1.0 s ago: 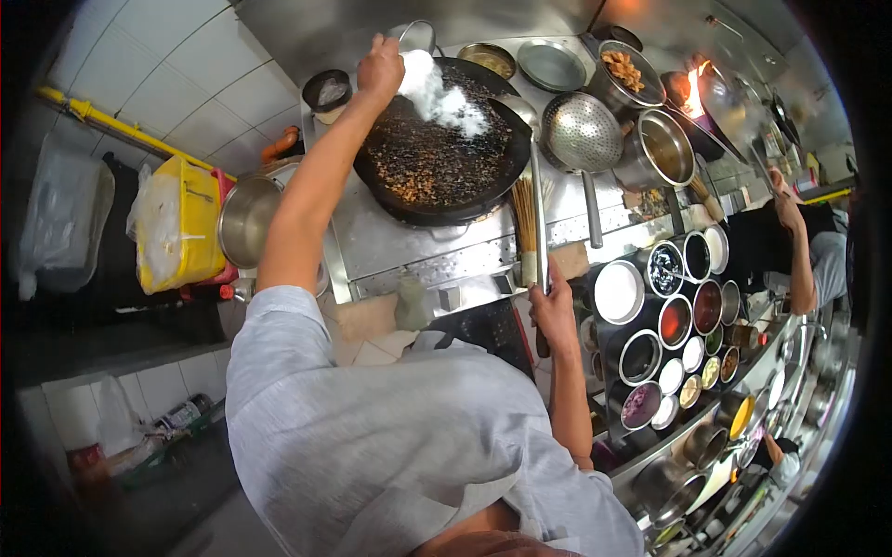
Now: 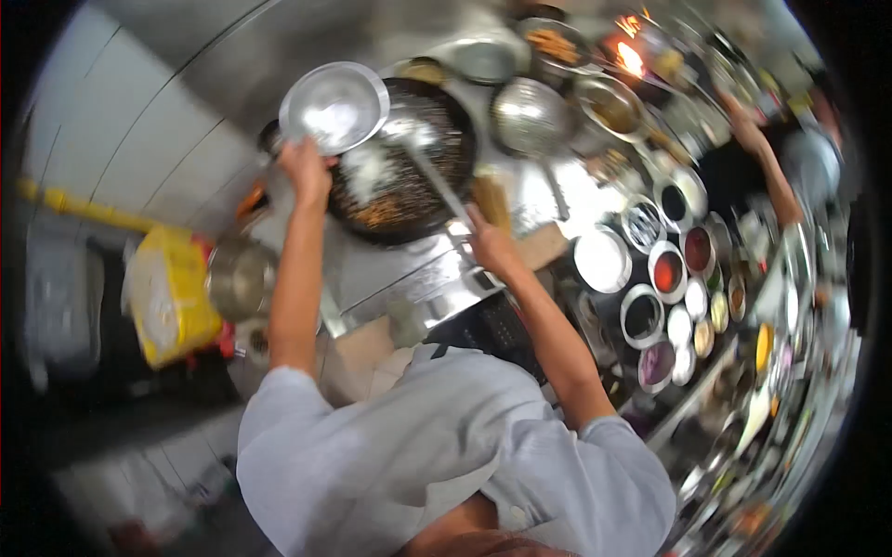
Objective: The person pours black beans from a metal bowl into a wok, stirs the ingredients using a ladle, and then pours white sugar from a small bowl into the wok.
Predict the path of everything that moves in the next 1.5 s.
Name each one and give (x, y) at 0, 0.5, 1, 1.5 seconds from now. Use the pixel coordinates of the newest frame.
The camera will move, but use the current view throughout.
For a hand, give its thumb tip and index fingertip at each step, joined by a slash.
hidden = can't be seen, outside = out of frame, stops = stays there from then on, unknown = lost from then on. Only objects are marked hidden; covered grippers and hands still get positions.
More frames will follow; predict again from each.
small metal bowl: (334, 107) (628, 332) (636, 449) (648, 466)
long-handled metal ladle: (438, 182) (485, 230) stops
left hand: (311, 137)/(312, 134) (649, 351)/(652, 331) (666, 463)/(666, 453) (651, 444)/(645, 439)
right hand: (469, 235)/(472, 205) (585, 388)/(589, 378) (685, 506)/(683, 505) (676, 487)/(674, 484)

